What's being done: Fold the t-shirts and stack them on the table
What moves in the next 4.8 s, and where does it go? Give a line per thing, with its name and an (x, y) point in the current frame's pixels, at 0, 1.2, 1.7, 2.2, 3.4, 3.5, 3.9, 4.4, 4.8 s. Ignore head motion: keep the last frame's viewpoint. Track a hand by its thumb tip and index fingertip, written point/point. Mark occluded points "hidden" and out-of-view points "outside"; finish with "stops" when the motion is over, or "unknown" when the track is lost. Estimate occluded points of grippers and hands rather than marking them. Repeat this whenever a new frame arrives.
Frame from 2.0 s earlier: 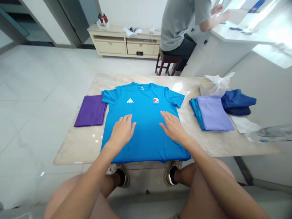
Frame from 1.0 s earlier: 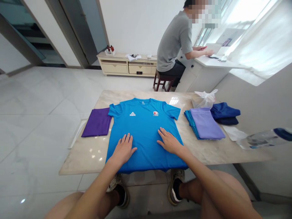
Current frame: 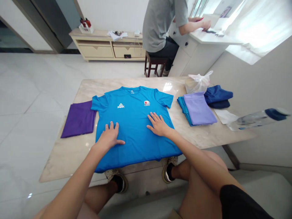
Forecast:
left hand: (123, 142)/(117, 123) (124, 134)/(121, 122) (129, 145)/(127, 133) (122, 144)/(121, 133) (128, 146)/(127, 135) (128, 146)/(127, 135) (127, 144)/(127, 135) (121, 127)/(121, 121) (102, 114)/(99, 109)
right hand: (146, 125)/(147, 116) (156, 125)/(157, 115) (173, 110)/(174, 106) unknown

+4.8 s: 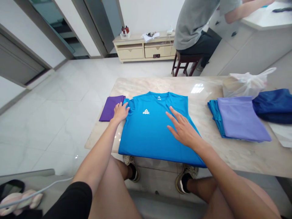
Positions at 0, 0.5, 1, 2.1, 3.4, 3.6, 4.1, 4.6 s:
left hand: (128, 107)/(126, 103) (140, 112)/(139, 105) (144, 126)/(146, 119) (148, 100)/(149, 100) (150, 116)/(149, 108) (151, 118)/(150, 109) (122, 147)/(118, 136) (96, 202)/(88, 183)
right hand: (169, 126)/(165, 111) (166, 126)/(163, 117) (165, 129)/(163, 123) (171, 132)/(169, 128) (176, 118)/(174, 110) (176, 117)/(176, 109) (216, 146)/(218, 133) (236, 201)/(247, 182)

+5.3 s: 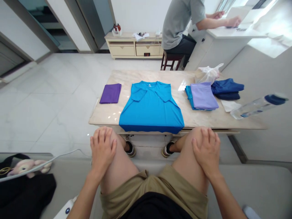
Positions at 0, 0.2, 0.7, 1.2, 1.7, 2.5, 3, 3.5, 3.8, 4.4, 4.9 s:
left hand: (114, 139)/(111, 126) (127, 116)/(126, 109) (134, 89)/(135, 87) (132, 86)/(132, 87) (126, 85)/(127, 85) (134, 94)/(135, 90) (123, 108)/(123, 106) (131, 105)/(132, 104) (133, 103)/(133, 103) (135, 103)/(135, 103) (137, 103)/(137, 104)
right hand: (194, 139)/(202, 127) (193, 136)/(200, 126) (193, 137)/(199, 125) (190, 134)/(196, 120) (191, 134)/(198, 121) (189, 132)/(195, 120) (192, 133)/(197, 124) (169, 105)/(168, 101) (165, 101)/(164, 102) (159, 91)/(159, 90) (163, 86)/(162, 85)

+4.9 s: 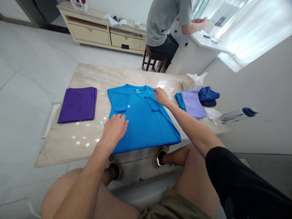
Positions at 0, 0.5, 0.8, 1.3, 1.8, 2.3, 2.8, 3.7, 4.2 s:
bright blue t-shirt with white print: (140, 117) (138, 117) (140, 119) (140, 119) (140, 119) (140, 119) (140, 119) (139, 126) (139, 126)
left hand: (127, 121)/(126, 120) (133, 127)/(131, 125) (132, 124)/(130, 123) (113, 117)/(111, 114) (121, 125)/(116, 114) (124, 122)/(119, 110) (125, 129)/(120, 119) (118, 108)/(111, 100) (118, 112)/(114, 110)
right hand: (155, 94)/(153, 91) (158, 100)/(158, 96) (155, 97)/(156, 92) (161, 112)/(162, 104) (162, 118)/(162, 110) (162, 118)/(163, 110) (162, 126)/(164, 117) (161, 108)/(161, 101) (160, 108)/(160, 105)

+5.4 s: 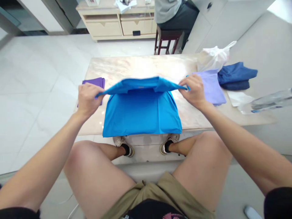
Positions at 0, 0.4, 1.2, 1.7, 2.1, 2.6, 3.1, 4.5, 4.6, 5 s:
bright blue t-shirt with white print: (142, 105) (141, 112) (141, 112) (141, 112) (141, 112) (140, 113) (140, 113) (143, 99) stops
left hand: (105, 91)/(104, 92) (108, 116)/(112, 116) (114, 128)/(118, 128) (118, 126)/(119, 127) (128, 133)/(128, 130) (134, 132)/(134, 129) (132, 130)/(133, 130) (128, 91)/(124, 85) (126, 91)/(121, 84) (111, 105)/(108, 104)
right hand: (177, 86)/(178, 88) (177, 112)/(173, 111) (167, 128)/(164, 126) (162, 126)/(161, 127) (164, 129)/(163, 130) (164, 128)/(164, 130) (164, 131)/(163, 133) (158, 93)/(159, 85) (161, 91)/(162, 84) (184, 89)/(182, 88)

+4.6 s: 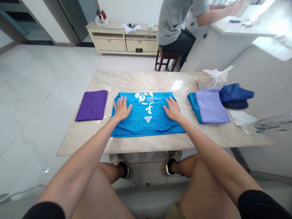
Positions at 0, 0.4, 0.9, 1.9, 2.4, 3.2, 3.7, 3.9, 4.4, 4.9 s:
left hand: (130, 105)/(125, 98) (114, 119)/(110, 118) (120, 117)/(116, 116) (114, 118)/(114, 120) (116, 120)/(113, 121) (114, 115)/(113, 118) (117, 118)/(114, 119) (116, 117)/(115, 119) (121, 116)/(119, 118) (115, 117)/(110, 118)
right hand: (166, 106)/(166, 100) (191, 107)/(188, 106) (177, 106)/(176, 105) (172, 108)/(171, 107) (169, 110)/(167, 111) (159, 114)/(159, 114) (157, 116)/(157, 115) (158, 116)/(158, 115) (158, 118)/(158, 117) (175, 112)/(175, 112)

